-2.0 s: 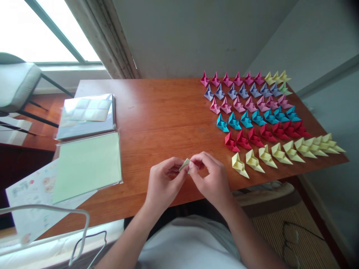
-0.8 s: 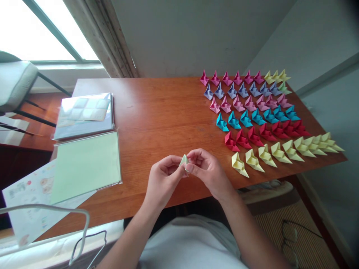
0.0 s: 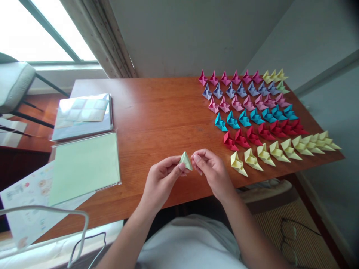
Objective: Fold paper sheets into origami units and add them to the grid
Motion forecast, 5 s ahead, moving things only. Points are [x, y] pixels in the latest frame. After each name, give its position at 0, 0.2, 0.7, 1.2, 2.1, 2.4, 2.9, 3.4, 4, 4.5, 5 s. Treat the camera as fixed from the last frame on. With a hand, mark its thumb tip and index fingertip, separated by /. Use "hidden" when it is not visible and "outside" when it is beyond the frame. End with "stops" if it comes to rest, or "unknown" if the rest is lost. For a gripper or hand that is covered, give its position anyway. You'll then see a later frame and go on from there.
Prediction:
light green origami boat: [186, 161] [185, 161] [185, 161] [186, 164] [189, 169] [193, 172] [185, 166] [182, 162] [183, 163] [185, 161] [188, 166]
left hand: [189, 166]/[190, 162] [188, 164]/[188, 163] [188, 165]/[186, 169] [191, 166]/[188, 170] [192, 169]/[190, 175] [194, 172]/[193, 180] [188, 167]/[187, 173] [185, 164]/[183, 169] [188, 166]/[183, 169] [184, 163]/[182, 166] [187, 169]/[186, 169]
right hand: [195, 156]/[192, 161] [192, 162]/[189, 170] [187, 167]/[189, 176] [189, 160]/[187, 165] [190, 161]/[191, 168] [191, 163]/[195, 170] [190, 158]/[189, 167] [185, 166]/[188, 178] [186, 166]/[187, 173] [187, 164]/[185, 167] [188, 168]/[189, 175]

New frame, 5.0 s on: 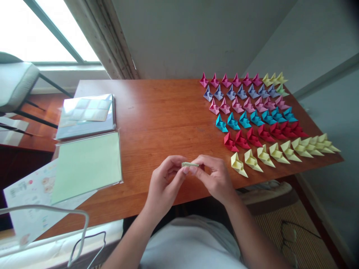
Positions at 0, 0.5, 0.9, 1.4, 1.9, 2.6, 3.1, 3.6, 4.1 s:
left hand: [189, 168]/[187, 169] [191, 172]/[187, 174] [185, 169]/[184, 175] [182, 168]/[185, 167] [180, 167]/[183, 168] [165, 165]/[166, 168] [171, 164]/[173, 164] [165, 164]/[168, 160] [166, 165]/[167, 161]
right hand: [190, 167]/[190, 174] [190, 165]/[188, 169] [189, 167]/[187, 171] [190, 166]/[186, 168] [192, 166]/[188, 167] [205, 162]/[205, 166] [198, 164]/[195, 165] [198, 166]/[195, 164] [199, 163]/[195, 166]

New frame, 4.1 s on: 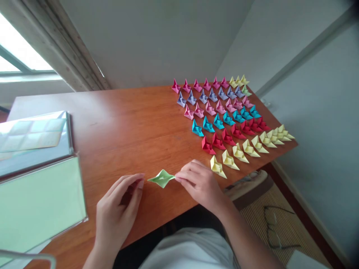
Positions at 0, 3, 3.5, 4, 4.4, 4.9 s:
light green origami boat: [162, 179] [250, 90] [249, 93] stops
right hand: [178, 178]/[175, 182] [254, 95]/[257, 94] [261, 89]/[262, 88] unknown

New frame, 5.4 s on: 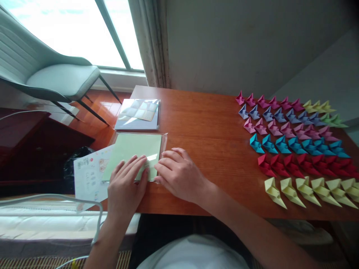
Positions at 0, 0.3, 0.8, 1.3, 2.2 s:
right hand: [153, 179]/[155, 174] [156, 177]/[161, 171] [159, 177]/[159, 165] [158, 175]/[156, 162] [161, 176]/[158, 162]

